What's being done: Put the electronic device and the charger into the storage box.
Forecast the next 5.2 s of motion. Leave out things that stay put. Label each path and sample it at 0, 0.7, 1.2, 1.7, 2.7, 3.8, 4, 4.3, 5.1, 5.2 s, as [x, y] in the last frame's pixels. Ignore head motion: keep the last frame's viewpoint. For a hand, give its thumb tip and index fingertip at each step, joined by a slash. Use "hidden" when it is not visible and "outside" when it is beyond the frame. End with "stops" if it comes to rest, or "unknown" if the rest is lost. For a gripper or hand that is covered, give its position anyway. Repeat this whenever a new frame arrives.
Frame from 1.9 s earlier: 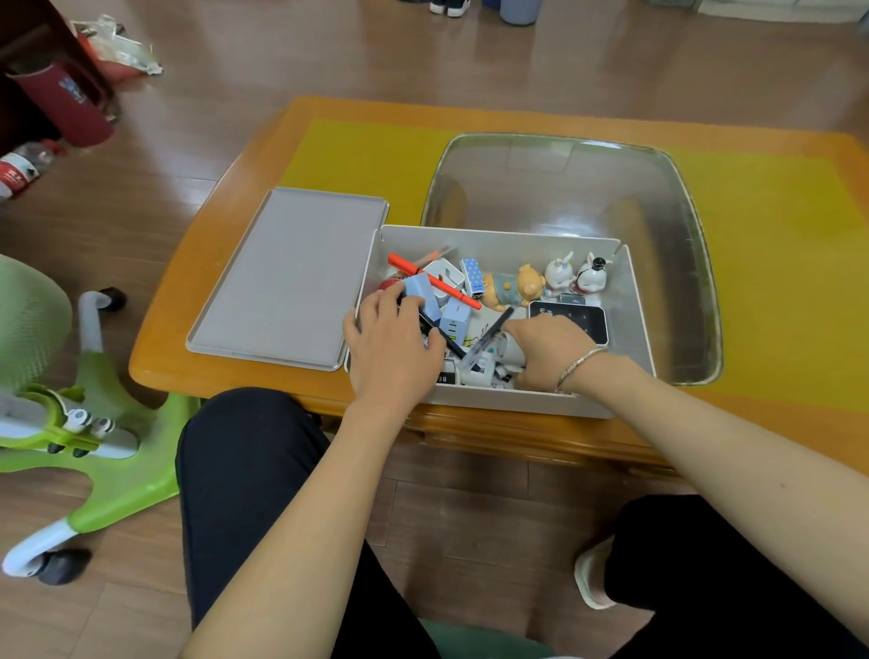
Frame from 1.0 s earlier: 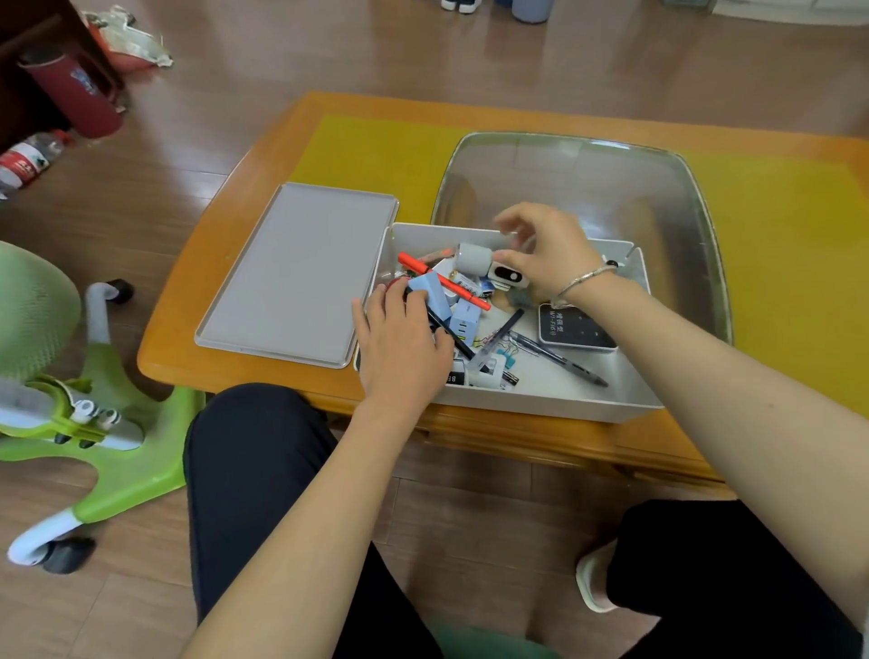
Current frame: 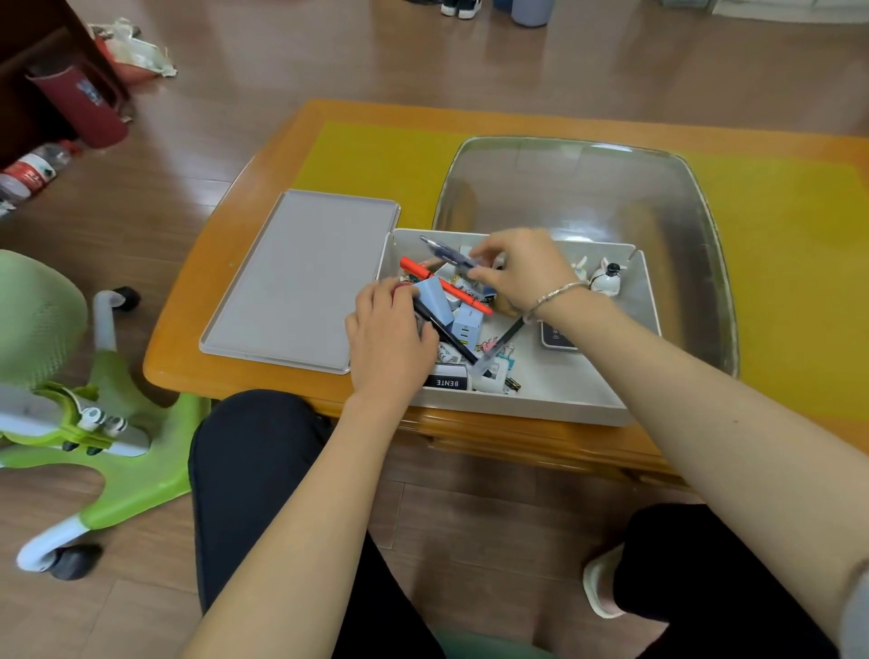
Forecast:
light blue charger: [466, 326] [464, 332] [496, 303] [556, 310] [553, 331] [548, 331] [543, 333] [549, 328] [542, 326] [551, 331]
clear and black gel pen: [458, 260] [447, 289] stops
left hand: [422, 322]/[411, 287] [451, 328]/[436, 300] [443, 322]/[428, 296] [533, 333]/[520, 280] [536, 331]/[520, 295] [533, 341]/[511, 302] [530, 340]/[518, 311] [529, 344]/[522, 296] [535, 329]/[533, 298] [547, 337]/[539, 296]
right hand: [468, 269]/[469, 255] [482, 330]/[453, 313] [501, 323]/[514, 290] [569, 313]/[556, 304] [543, 348]/[567, 315] [549, 347]/[558, 316] [546, 349]/[553, 315] [546, 346]/[562, 305] [525, 360]/[547, 290] [534, 362]/[550, 296]

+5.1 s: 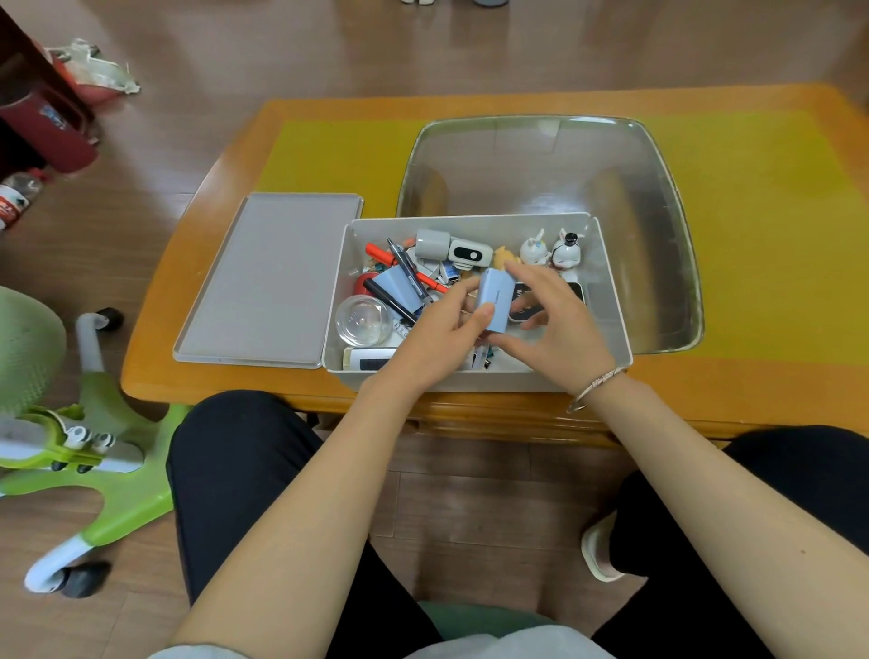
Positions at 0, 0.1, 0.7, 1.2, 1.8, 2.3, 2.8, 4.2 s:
light blue charger: [496, 299] [504, 303] [559, 335] [573, 341] [587, 344] [589, 347] [591, 349] [581, 344]
left hand: [491, 303]/[489, 273] [503, 310]/[495, 271] [531, 380]/[523, 330] [539, 379]/[526, 328] [587, 373]/[583, 338] [610, 383]/[578, 313] [604, 381]/[582, 330] [385, 298]/[373, 278]
right hand: [485, 334]/[499, 263] [494, 336]/[504, 270] [555, 357]/[548, 304] [558, 349]/[550, 305] [603, 290]/[598, 313] [607, 289]/[599, 310] [608, 289]/[595, 308] [416, 297]/[402, 271]

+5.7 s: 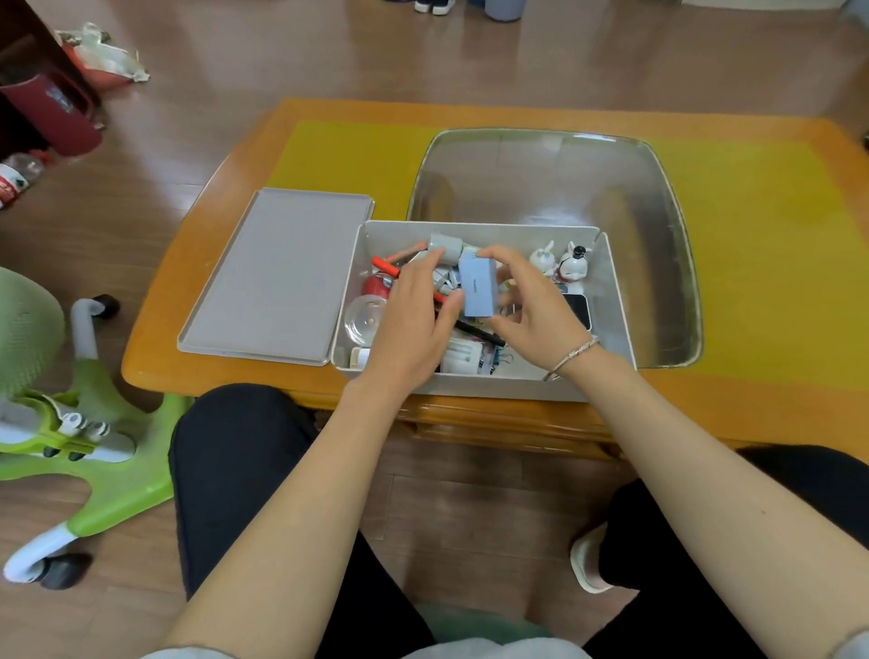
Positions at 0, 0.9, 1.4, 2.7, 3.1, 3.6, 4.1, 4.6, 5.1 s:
light blue charger: [477, 287] [494, 298] [494, 317] [507, 338] [501, 329] [522, 308] [493, 302] [502, 302] [498, 320]
left hand: [457, 289]/[445, 250] [489, 298]/[476, 286] [510, 342]/[503, 299] [504, 355]/[514, 317] [498, 339]/[497, 300] [505, 325]/[495, 281] [480, 290]/[478, 270] [512, 334]/[487, 271] [501, 354]/[496, 291]
right hand: [475, 313]/[475, 257] [505, 320]/[518, 272] [506, 324]/[515, 281] [513, 313]/[523, 318] [506, 315]/[496, 308] [511, 314]/[516, 295] [513, 309]/[503, 295] [512, 315]/[506, 302] [544, 309]/[544, 301]

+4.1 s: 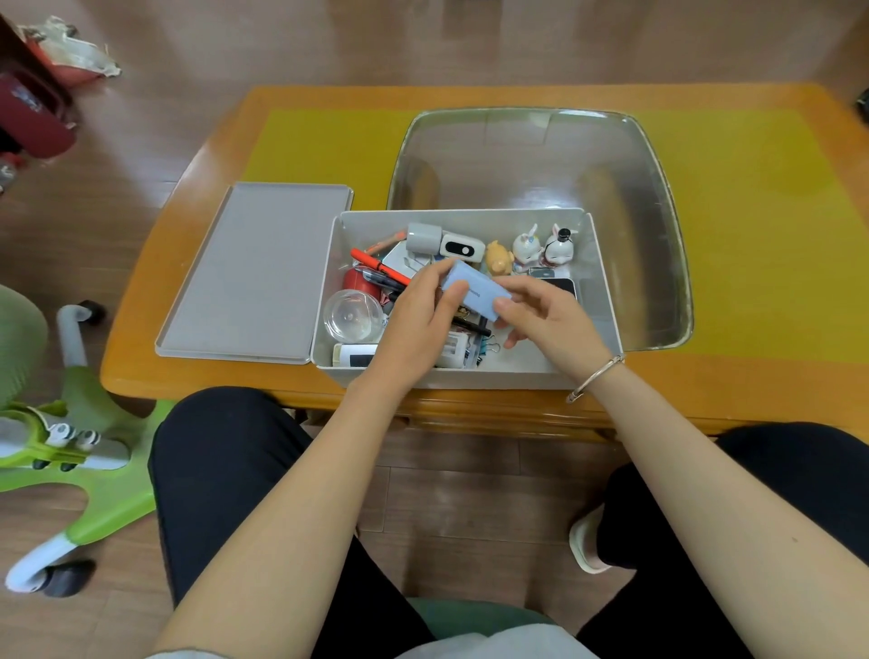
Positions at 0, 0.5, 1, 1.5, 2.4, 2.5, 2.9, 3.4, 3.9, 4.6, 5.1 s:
light blue charger: [475, 291] [488, 291] [488, 312] [552, 337] [565, 343] [565, 343] [563, 344] [548, 356] stops
white cube charger: [403, 260] [403, 260] [403, 260] [403, 260] [403, 260] [403, 260] [403, 260] [403, 260] [403, 260] [412, 257] [392, 243]
left hand: [461, 279]/[458, 258] [496, 323]/[468, 259] [486, 344]/[479, 279] [539, 359]/[542, 316] [560, 396]/[551, 337] [551, 390]/[548, 337] [545, 372]/[549, 340] [553, 375]/[543, 340] [394, 273]/[394, 240] [423, 272]/[395, 253] [398, 265]/[382, 221]
right hand: [496, 297]/[486, 283] [496, 304]/[489, 290] [527, 296]/[527, 288] [573, 325]/[581, 290] [586, 335]/[566, 313] [588, 334]/[568, 313] [588, 332]/[575, 311] [591, 305]/[581, 273] [485, 291]/[471, 277] [484, 294]/[470, 236] [486, 299]/[462, 243]

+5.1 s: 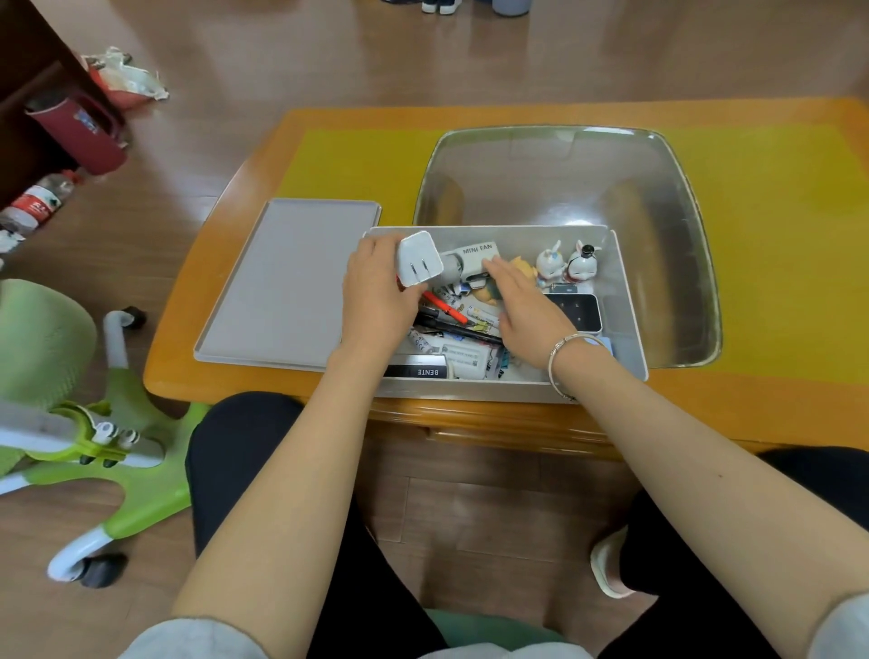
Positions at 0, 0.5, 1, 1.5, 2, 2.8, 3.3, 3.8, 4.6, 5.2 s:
gray mini fan: [466, 261] [462, 287] stops
white cube charger: [418, 258] [510, 316] [514, 303] [515, 308] [528, 311] [513, 310] [534, 322] [580, 347] [607, 362] [604, 362]
left hand: [424, 278]/[410, 236] [512, 342]/[510, 291] [519, 326]/[504, 282] [510, 331]/[510, 282] [502, 309]/[503, 293] [495, 316]/[490, 291] [524, 351]/[533, 283] [579, 372]/[574, 326] [604, 401]/[594, 336] [584, 393]/[584, 328]
right hand: [508, 313]/[486, 258] [526, 301]/[512, 298] [524, 321]/[531, 297] [514, 318]/[519, 302] [509, 341]/[526, 290] [515, 330]/[522, 284] [542, 315]/[537, 297] [636, 309]/[617, 298] [639, 312]/[614, 306] [640, 314]/[612, 310]

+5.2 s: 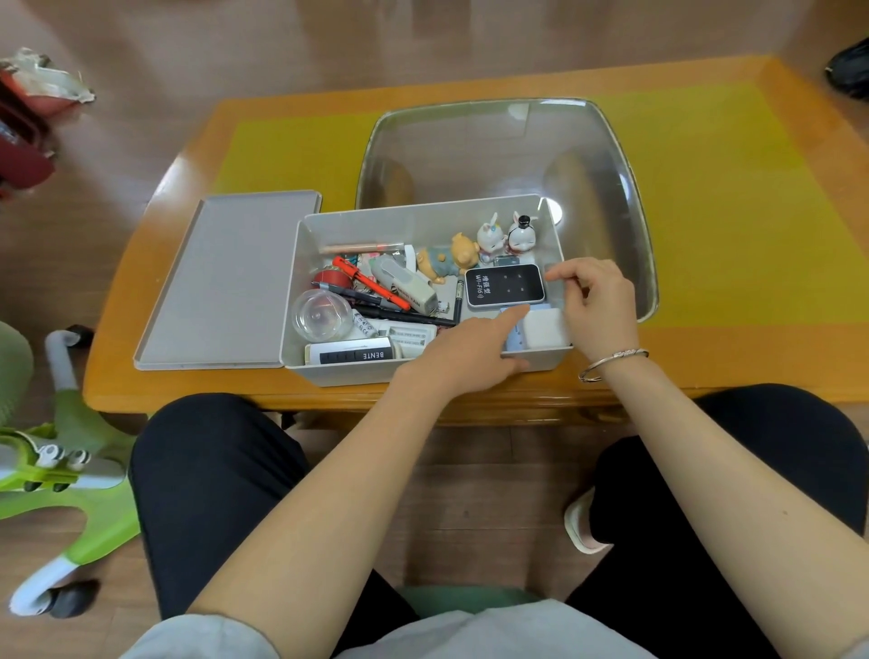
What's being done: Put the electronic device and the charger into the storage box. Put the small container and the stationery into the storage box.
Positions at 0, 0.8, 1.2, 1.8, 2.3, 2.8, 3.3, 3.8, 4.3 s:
gray mini fan: [403, 281] [403, 281] [403, 281] [385, 279] [419, 311] [434, 338] stops
white cube charger: [545, 327] [529, 328] [518, 327] stops
small red canister: [331, 280] [331, 280] [331, 280] [331, 280] [331, 280] [329, 283] [331, 280] [289, 259] [288, 254]
clear round plastic jar: [323, 315] [323, 315] [323, 315] [324, 311] [331, 313] [346, 308] stops
left hand: [528, 360]/[524, 296] [502, 347]/[514, 315] [496, 343]/[482, 311] [337, 319]/[321, 278] [348, 317]/[327, 290] [324, 290]/[325, 259] [338, 294]/[317, 249] [318, 281]/[260, 244] [301, 280]/[253, 240]
right hand: [574, 277]/[548, 276] [543, 304]/[514, 297] [517, 276]/[505, 265] [404, 298]/[417, 281] [451, 316]/[444, 296] [412, 258]/[395, 242] [374, 270]/[375, 261] [352, 286]/[351, 262] [350, 286]/[323, 296]

